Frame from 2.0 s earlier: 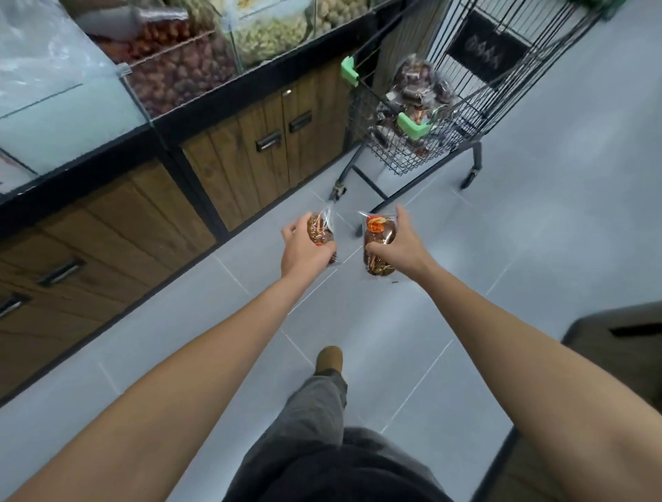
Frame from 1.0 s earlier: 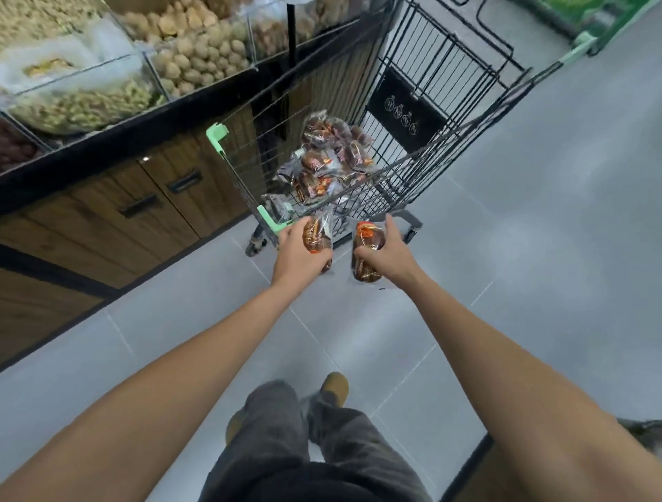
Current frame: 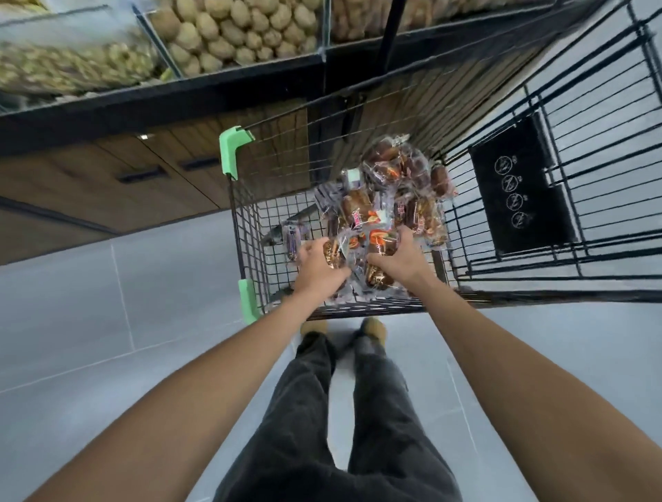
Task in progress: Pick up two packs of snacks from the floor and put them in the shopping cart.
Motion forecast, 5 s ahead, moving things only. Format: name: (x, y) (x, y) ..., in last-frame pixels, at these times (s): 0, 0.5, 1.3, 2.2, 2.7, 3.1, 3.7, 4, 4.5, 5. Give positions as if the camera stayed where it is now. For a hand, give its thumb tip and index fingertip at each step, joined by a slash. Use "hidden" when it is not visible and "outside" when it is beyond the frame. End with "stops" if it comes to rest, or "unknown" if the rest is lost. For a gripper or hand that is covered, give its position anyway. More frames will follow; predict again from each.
brown wrapped snack cake: (334, 254) (336, 259) (337, 276) hidden hidden hidden hidden hidden hidden hidden
brown wrapped snack cake: (381, 258) (373, 263) (365, 270) hidden hidden hidden hidden hidden hidden hidden
left hand: (350, 271)/(331, 239) (357, 268)/(325, 253) (321, 252)/(305, 242) outside outside unknown
right hand: (367, 258)/(391, 234) (365, 268)/(385, 242) (344, 248)/(342, 233) outside outside unknown

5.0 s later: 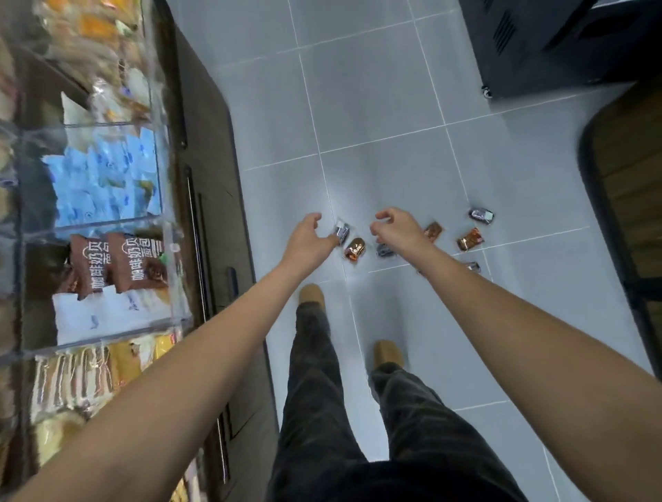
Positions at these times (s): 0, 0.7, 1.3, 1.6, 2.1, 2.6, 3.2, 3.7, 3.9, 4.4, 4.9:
dark snack pack with pale label: (342, 231) (342, 231) (342, 231) (342, 231) (344, 225) (370, 194) (507, 255) outside outside outside outside
brown wrapped snack cake: (355, 249) (355, 249) (355, 249) (357, 248) (364, 241) (395, 224) (544, 349) outside outside outside outside
left hand: (337, 233)/(319, 212) (338, 206)/(331, 195) (349, 232)/(336, 218) (346, 239)/(334, 223) (347, 233)/(338, 221) (373, 208)/(365, 184) (495, 282)/(506, 242) outside outside outside outside
right hand: (371, 226)/(373, 219) (353, 214)/(361, 214) (353, 237)/(366, 242) (349, 244)/(369, 247) (356, 238)/(374, 239) (386, 219)/(411, 223) (536, 335)/(559, 349) outside outside outside outside

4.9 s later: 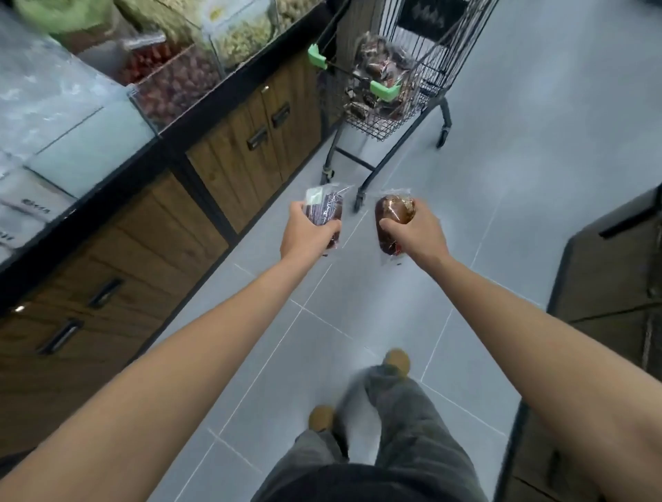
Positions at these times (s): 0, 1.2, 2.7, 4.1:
dark snack pack with pale label: (324, 210) (397, 30) (379, 53) hidden
brown wrapped snack cake: (393, 220) (441, 31) (391, 46) hidden
left hand: (338, 222)/(314, 207) (412, 33)/(391, 37) (392, 46)/(370, 61) (375, 162)/(363, 195)
right hand: (383, 219)/(395, 207) (436, 28)/(441, 26) (389, 47)/(389, 47) (360, 141)/(338, 150)

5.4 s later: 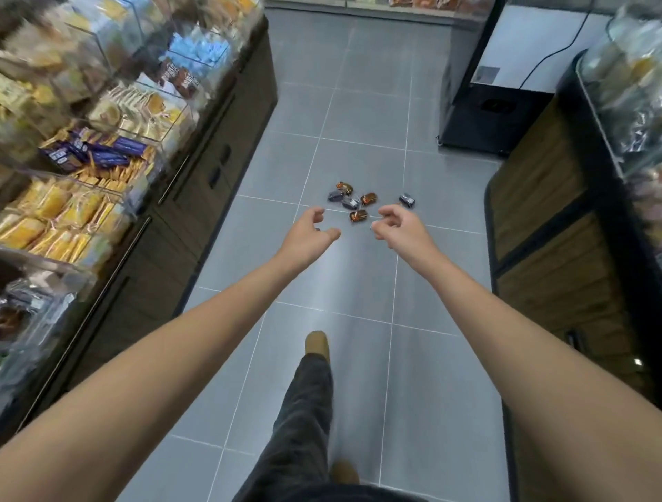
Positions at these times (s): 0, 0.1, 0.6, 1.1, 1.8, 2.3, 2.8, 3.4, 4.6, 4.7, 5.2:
dark snack pack with white print: (335, 196) (335, 196) (335, 196) (335, 196) (335, 196) (335, 196) (339, 197) (343, 160) (401, 159) (398, 178) (382, 306)
dark snack pack with pale label: (351, 203) (351, 203) (351, 203) (351, 203) (351, 203) (351, 203) (348, 204) (358, 170) (392, 192) (384, 214) (342, 355)
left hand: (338, 228)/(323, 208) (338, 199)/(325, 183) (347, 108)/(340, 100) (350, 80)/(343, 78) (348, 113)/(349, 111) (344, 178)/(341, 172) (337, 200)/(338, 191) (341, 163)/(340, 156) (389, 162)/(410, 156) (385, 180)/(408, 175) (361, 300)/(394, 304)
right hand: (373, 225)/(374, 214) (367, 194)/(369, 184) (370, 106)/(373, 102) (362, 79)/(365, 81) (362, 117)/(364, 120) (347, 176)/(354, 175) (345, 209)/(350, 203) (355, 173)/(365, 170) (383, 187)/(402, 201) (375, 209)/(395, 225) (337, 337)/(345, 373)

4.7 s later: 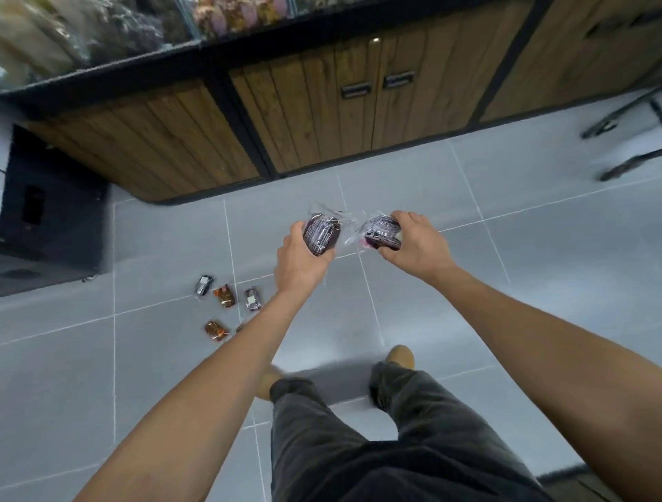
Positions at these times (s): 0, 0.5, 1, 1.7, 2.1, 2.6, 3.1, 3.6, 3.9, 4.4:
dark snack pack with white print: (322, 234) (526, 181) outside outside outside outside outside outside outside outside
dark snack pack with pale label: (382, 233) (608, 195) outside outside outside outside outside outside outside outside
left hand: (333, 248)/(308, 224) (536, 203)/(515, 172) outside outside outside outside outside outside outside outside
right hand: (380, 246)/(392, 216) (599, 205)/(620, 186) outside outside outside outside outside outside outside outside

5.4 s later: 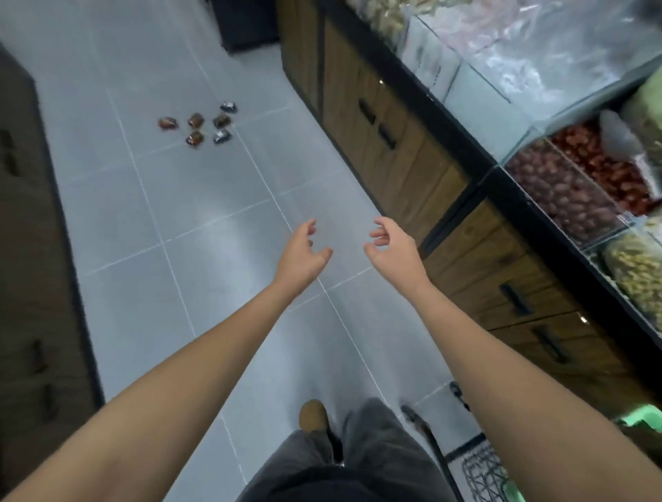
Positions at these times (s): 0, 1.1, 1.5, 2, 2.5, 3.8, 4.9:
brown wrapped snack cake: (194, 138) (194, 138) (194, 138) (194, 138) (194, 138) (198, 136) (140, 9)
dark snack pack with pale label: (221, 136) (221, 136) (221, 136) (221, 136) (221, 136) (219, 139) (173, 14)
left hand: (330, 246)/(313, 219) (191, 84)/(168, 77) (175, 36)/(157, 31) (159, 0)/outside (152, 3)/(140, 5) (200, 140)/(192, 136) (148, 12)/(135, 13)
right hand: (366, 244)/(374, 219) (212, 72)/(209, 67) (195, 29)/(193, 25) (179, 1)/outside (166, 2)/(166, 3) (222, 141)/(219, 137) (165, 15)/(179, 18)

